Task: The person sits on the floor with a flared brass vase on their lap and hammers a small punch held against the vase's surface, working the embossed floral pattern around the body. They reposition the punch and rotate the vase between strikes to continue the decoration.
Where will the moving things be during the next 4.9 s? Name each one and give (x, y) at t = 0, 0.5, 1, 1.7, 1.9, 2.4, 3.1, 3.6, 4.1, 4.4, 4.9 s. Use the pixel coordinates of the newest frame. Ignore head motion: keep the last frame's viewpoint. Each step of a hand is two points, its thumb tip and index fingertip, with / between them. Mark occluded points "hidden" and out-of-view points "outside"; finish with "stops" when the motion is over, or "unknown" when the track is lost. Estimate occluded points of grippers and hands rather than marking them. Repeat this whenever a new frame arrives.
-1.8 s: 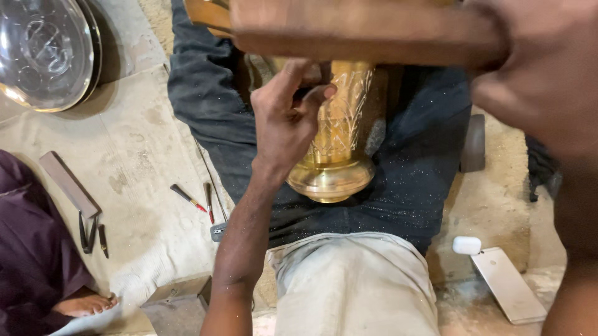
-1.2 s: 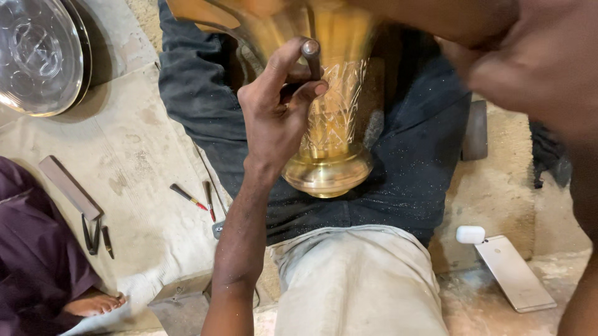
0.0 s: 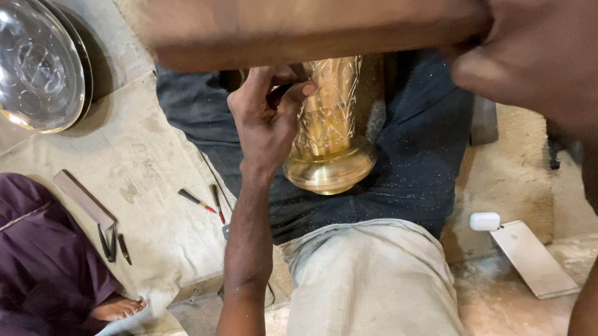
wooden mallet stick: (327, 30) (320, 32) (333, 28) (430, 27) (441, 32) (459, 26) hidden hidden outside outside outside
small metal punch: (299, 73) (297, 78) (297, 71) (192, 93) (205, 121) (242, 97) (265, 27) (264, 20) (263, 21) (266, 23) (273, 24)
left hand: (304, 80)/(295, 52) (310, 86)/(294, 73) (310, 80)/(291, 53) (229, 96)/(178, 78) (230, 127)/(192, 106) (264, 109)/(232, 78) (285, 43)/(248, 6) (282, 40)/(249, 1) (279, 45)/(250, 12) (284, 45)/(249, 11) (287, 45)/(257, 14)
right hand: (447, 70)/(447, 44) (463, 54)/(440, 10) (457, 56)/(455, 22) (433, 78)/(457, 40) (404, 107)/(436, 86) (420, 132)/(449, 106) outside outside outside (471, 5)/outside (479, 13)/outside

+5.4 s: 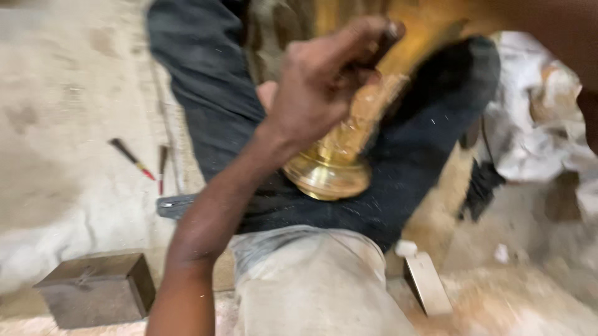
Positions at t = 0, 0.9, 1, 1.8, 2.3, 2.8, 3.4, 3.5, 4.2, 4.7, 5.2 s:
flared brass vase: (378, 89) (351, 68) (351, 72) (378, 79) stops
wooden mallet stick: (533, 19) (272, 86) (457, 45) (507, 42) (468, 27) (456, 14) (529, 25) (423, 23) (476, 41) (485, 24) (483, 22)
small metal punch: (383, 45) outside outside (400, 53) (397, 42) (385, 38) (367, 37) (368, 47) (393, 42) (395, 50) (377, 38)
left hand: (375, 72)/(386, 30) outside outside (378, 66)/(424, 36) (381, 61)/(414, 33) (373, 55)/(396, 25) (369, 59)/(376, 17) (368, 57)/(375, 18) (382, 59)/(403, 32) (379, 68)/(407, 39) (376, 61)/(389, 23)
right hand: (491, 136)/(528, 98) (311, 202)/(312, 144) (371, 181)/(385, 137) (494, 107)/(541, 90) (513, 90)/(530, 70) (523, 90)/(536, 55) (520, 72)/(515, 37) (534, 79)/(508, 42) (497, 114)/(530, 90) (510, 97)/(519, 79) (516, 86)/(521, 63)

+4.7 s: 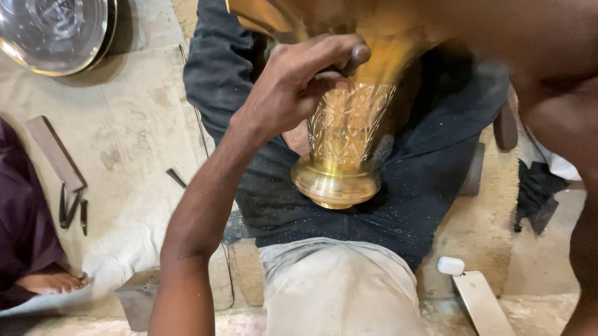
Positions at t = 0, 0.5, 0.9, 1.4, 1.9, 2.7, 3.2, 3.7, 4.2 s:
wooden mallet stick: (458, 19) (458, 17) (410, 55) (413, 32) (400, 34) outside outside (520, 11) (474, 27)
small metal punch: (354, 62) (334, 54) (334, 75) (337, 64) (333, 62) (330, 57) (341, 50) (365, 55) (348, 64)
left hand: (347, 81)/(358, 49) (343, 75)/(338, 39) (341, 77)/(345, 53) (339, 77)/(346, 47) (331, 72)/(335, 53) (351, 67)/(327, 40) (354, 67)/(344, 34) (357, 73)/(362, 40) (356, 82)/(342, 53)
right hand: (508, 87)/(512, 66) (514, 74)/(515, 49) (514, 96)/(524, 64) (491, 76)/(512, 49) (490, 95)/(508, 53) (478, 38)/outside (507, 46)/outside (517, 75)/(526, 28) (507, 75)/(515, 33)

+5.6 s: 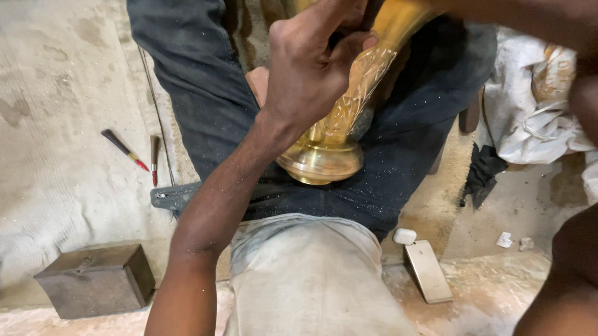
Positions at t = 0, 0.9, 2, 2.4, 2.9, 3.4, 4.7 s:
wooden mallet stick: (514, 14) (484, 21) (486, 53) (493, 76) (480, 75) (431, 69) (516, 35)
small metal punch: (371, 14) (362, 15) (242, 36) (292, 53) (396, 61) (387, 77) (408, 67)
left hand: (376, 33)/(364, 11) (371, 32)/outside (270, 55)/(241, 9) (318, 84)/(299, 31) (386, 83)/(409, 57) (377, 83)/(413, 60) (377, 82)/(422, 51)
right hand: (525, 62)/(544, 18) (535, 60)/(553, 16) (410, 129)/(440, 111) (413, 136)/(434, 121) (422, 141)/(460, 112) (480, 121)/(507, 90) (481, 104)/(500, 83)

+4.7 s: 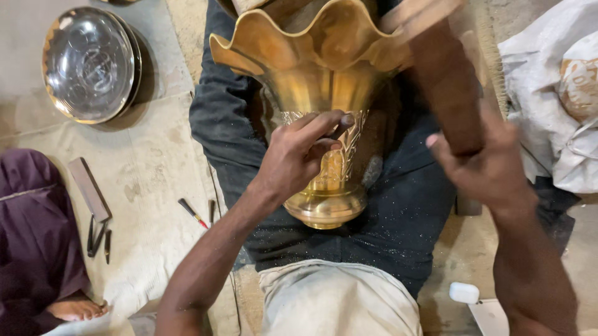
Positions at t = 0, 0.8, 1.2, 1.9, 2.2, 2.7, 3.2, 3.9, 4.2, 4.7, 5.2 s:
wooden mallet stick: (447, 79) (404, 107) (470, 97) (411, 111) (465, 96) (497, 103) (465, 66) (336, 101) (330, 97) (288, 106) (325, 111)
small metal punch: (340, 128) (344, 132) (348, 133) (350, 133) (350, 134) (351, 136) (250, 156) (283, 154) (283, 153) (281, 156) (278, 159)
left hand: (322, 143)/(343, 115) (330, 146)/(348, 121) (337, 151)/(350, 121) (336, 147)/(351, 121) (335, 148)/(349, 119) (335, 147)/(352, 122) (270, 163)/(252, 143) (289, 164)/(278, 140) (287, 163)/(278, 141) (292, 165)/(278, 153) (287, 167)/(276, 150)
right hand: (440, 145)/(450, 123) (447, 155)/(454, 136) (442, 150)/(455, 136) (446, 150)/(459, 139) (440, 152)/(452, 135) (443, 151)/(459, 138) (412, 126)/(430, 101) (353, 130)/(362, 111) (369, 136)/(360, 105) (387, 145)/(372, 118) (360, 147)/(350, 116)

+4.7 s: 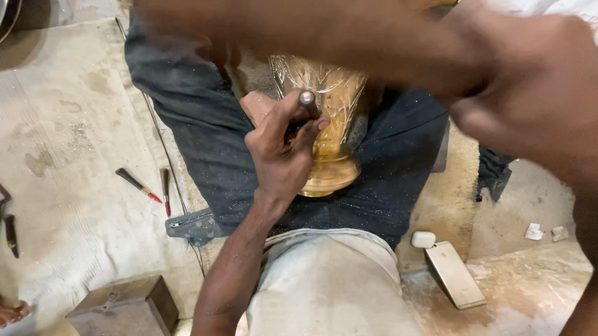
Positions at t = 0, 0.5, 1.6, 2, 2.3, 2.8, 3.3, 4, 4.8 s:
wooden mallet stick: (327, 35) (399, 43) (333, 78) (350, 81) (334, 65) (323, 61) (339, 59) (397, 65) (382, 74)
small metal punch: (310, 105) (307, 109) (307, 112) (309, 119) (308, 114) (309, 115) (314, 119) (298, 99) (324, 105)
left hand: (322, 118)/(308, 102) (316, 120)/(308, 96) (319, 122)/(306, 100) (319, 123)/(310, 106) (319, 124)/(311, 101) (316, 127)/(314, 105) (320, 128)/(317, 114) (313, 120)/(312, 90) (311, 109)/(331, 87)
right hand: (458, 93)/(452, 56) (439, 93)/(440, 51) (454, 109)/(452, 74) (453, 103)/(454, 64) (447, 94)/(443, 53) (446, 104)/(441, 56) (450, 112)/(450, 71) (433, 122)/(456, 96) (452, 94)/(453, 82)

